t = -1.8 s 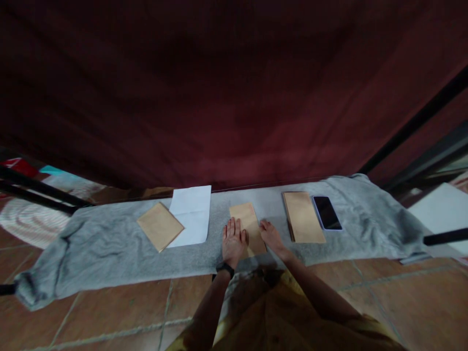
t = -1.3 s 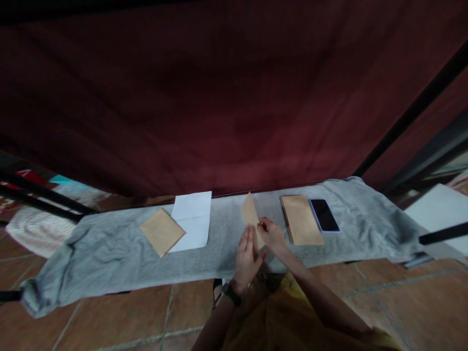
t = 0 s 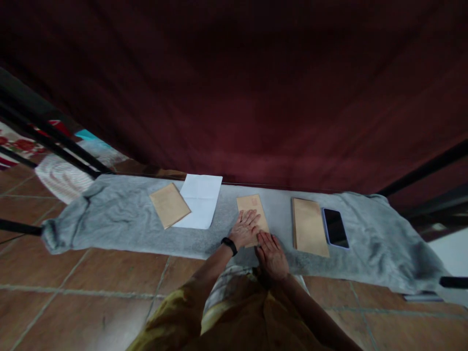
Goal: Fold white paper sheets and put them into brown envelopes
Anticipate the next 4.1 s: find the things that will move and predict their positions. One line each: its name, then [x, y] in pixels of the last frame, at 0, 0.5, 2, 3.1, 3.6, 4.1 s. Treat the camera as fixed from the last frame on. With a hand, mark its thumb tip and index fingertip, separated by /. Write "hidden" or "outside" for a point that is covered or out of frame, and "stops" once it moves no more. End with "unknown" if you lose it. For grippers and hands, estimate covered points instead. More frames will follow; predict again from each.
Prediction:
left hand: [258, 229]/[260, 218] [260, 218]/[259, 205] [260, 242]/[262, 227] [253, 258]/[254, 239] [249, 259]/[250, 242] [253, 239]/[248, 227]

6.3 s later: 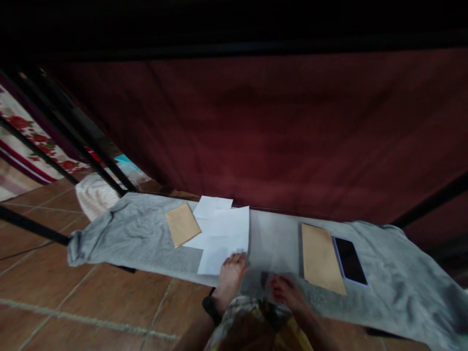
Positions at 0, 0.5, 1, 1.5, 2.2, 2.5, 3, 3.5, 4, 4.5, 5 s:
white paper sheet: [226, 240] [264, 249] [265, 249] [264, 250] [262, 250] [262, 251] stops
left hand: [241, 269]/[245, 261] [265, 277]/[263, 259] [258, 272]/[264, 256] [240, 260]/[239, 245] [255, 230]/[254, 219] [252, 231]/[253, 221] [252, 232]/[252, 221] [253, 231]/[252, 220] [255, 271]/[254, 254] [242, 288]/[250, 272] [241, 278]/[245, 277]
right hand: [276, 278]/[273, 281] [279, 266]/[276, 265] [259, 269]/[255, 254] [278, 271]/[281, 256] [278, 271]/[281, 255] [260, 234]/[259, 225] [267, 227]/[270, 218] [271, 246]/[273, 233] [275, 270]/[277, 256] [282, 281]/[282, 265] [299, 289]/[290, 271]

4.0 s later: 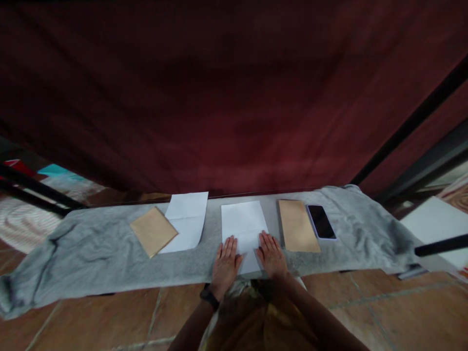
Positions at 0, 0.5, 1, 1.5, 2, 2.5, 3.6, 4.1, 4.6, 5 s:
left hand: [240, 257]/[237, 241] [230, 276]/[235, 259] [224, 269]/[230, 266] [222, 255]/[220, 245] [221, 252]/[217, 238] [239, 249]/[239, 235] [230, 237]/[224, 225] [249, 241]/[246, 227] [241, 241]/[239, 228] [238, 236]/[237, 223]
right hand: [259, 250]/[260, 236] [266, 258]/[265, 243] [282, 260]/[272, 247] [268, 242]/[266, 245] [267, 241]/[266, 233] [266, 242]/[264, 234] [251, 230]/[252, 219] [257, 232]/[259, 221] [247, 237]/[245, 227] [246, 235]/[244, 225]

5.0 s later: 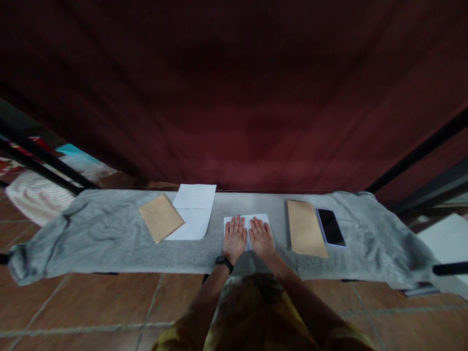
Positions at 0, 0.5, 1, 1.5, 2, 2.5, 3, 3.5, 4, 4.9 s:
left hand: [243, 231]/[243, 219] [245, 229]/[241, 218] [235, 231]/[227, 220] [248, 249]/[249, 234] [253, 264]/[250, 244] [253, 265]/[252, 247] [256, 234]/[253, 221] [259, 234]/[256, 220] [254, 251]/[256, 237] [230, 240]/[225, 227]
right hand: [251, 231]/[249, 222] [252, 225]/[253, 215] [262, 229]/[265, 218] [256, 245]/[253, 232] [264, 258]/[265, 240] [267, 260]/[270, 242] [267, 258]/[268, 241] [267, 258]/[268, 241] [261, 248]/[261, 235] [261, 231]/[264, 219]

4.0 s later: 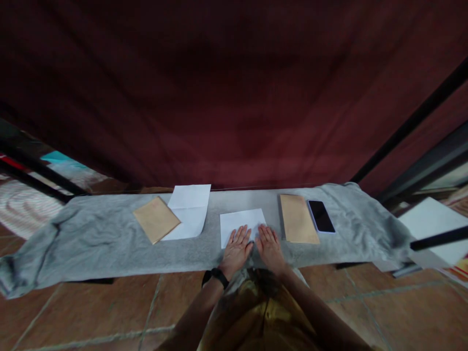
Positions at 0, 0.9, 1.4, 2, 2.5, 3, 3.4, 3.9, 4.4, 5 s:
left hand: [250, 244]/[252, 231] [227, 236]/[222, 224] [230, 233]/[226, 228] [229, 225]/[231, 219] [234, 243]/[232, 242] [235, 251]/[231, 247] [242, 243]/[243, 232] [250, 232]/[251, 221] [229, 251]/[233, 241] [233, 243]/[232, 243]
right hand: [257, 241]/[257, 229] [257, 225]/[259, 214] [259, 228]/[261, 216] [255, 227]/[250, 218] [263, 226]/[262, 219] [268, 257]/[257, 241] [267, 260]/[255, 247] [267, 260]/[255, 248] [262, 241]/[259, 241] [263, 237]/[261, 240]

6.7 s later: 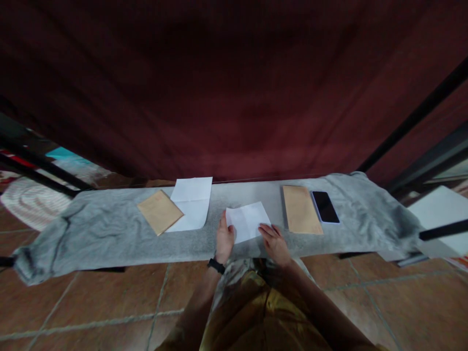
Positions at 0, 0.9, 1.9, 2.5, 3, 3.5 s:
left hand: [230, 227]/[225, 211] [256, 244]/[252, 226] [243, 226]/[239, 213] [236, 223]/[232, 210] [235, 222]/[229, 211] [235, 222]/[228, 212]
right hand: [266, 237]/[256, 230] [253, 226]/[252, 215] [258, 223]/[258, 211] [245, 218]/[245, 208] [257, 217]/[260, 206] [263, 217]/[267, 206]

